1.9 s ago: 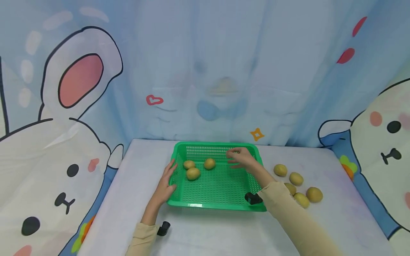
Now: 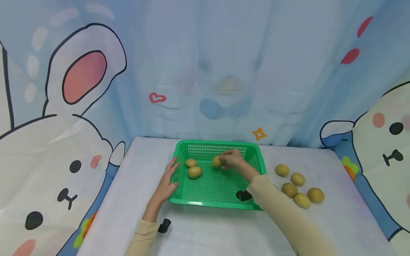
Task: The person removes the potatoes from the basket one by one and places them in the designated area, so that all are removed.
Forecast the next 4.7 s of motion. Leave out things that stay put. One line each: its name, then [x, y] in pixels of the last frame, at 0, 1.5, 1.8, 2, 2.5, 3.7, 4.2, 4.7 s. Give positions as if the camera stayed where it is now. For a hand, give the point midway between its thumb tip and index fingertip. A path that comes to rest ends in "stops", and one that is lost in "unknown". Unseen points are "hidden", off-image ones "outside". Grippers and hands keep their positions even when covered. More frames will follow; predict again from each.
round yellow potato: [217, 162] [287, 188] [285, 197] [284, 200] [280, 203] stops
right hand: [232, 156] [297, 183] [296, 192] [295, 194] [291, 196] [271, 152] [250, 147] [220, 151]

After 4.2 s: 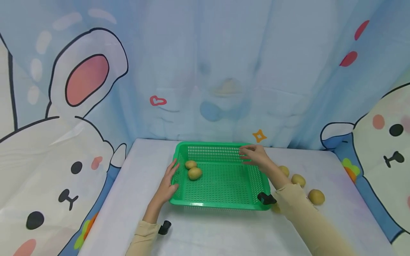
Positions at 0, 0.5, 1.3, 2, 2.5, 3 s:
right hand: [250, 148] [220, 153] [206, 166] [206, 167] [204, 169] unknown

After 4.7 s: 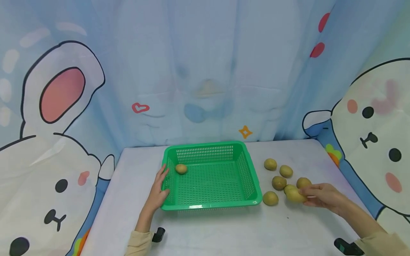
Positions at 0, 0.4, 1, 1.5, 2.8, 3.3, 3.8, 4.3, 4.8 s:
large oval yellow potato: [296, 196] [295, 203] stops
small oval yellow potato: [181, 169] [181, 169] [181, 169] [181, 169] [181, 169] [181, 169] [181, 169] [181, 169] [187, 162]
right hand: [307, 190] [306, 196] [307, 194] [298, 174] [201, 158] [197, 161] [195, 163] [195, 163] [201, 158]

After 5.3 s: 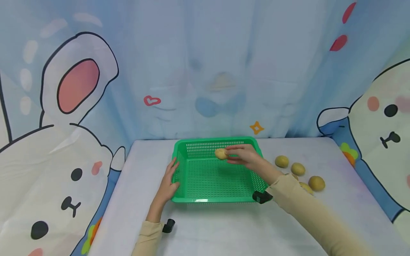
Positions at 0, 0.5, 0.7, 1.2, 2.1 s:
small oval yellow potato: [222, 154] [266, 167] [288, 177] [311, 195] [327, 204]
right hand: [236, 150] [280, 162] [302, 172] [325, 191] [339, 199]

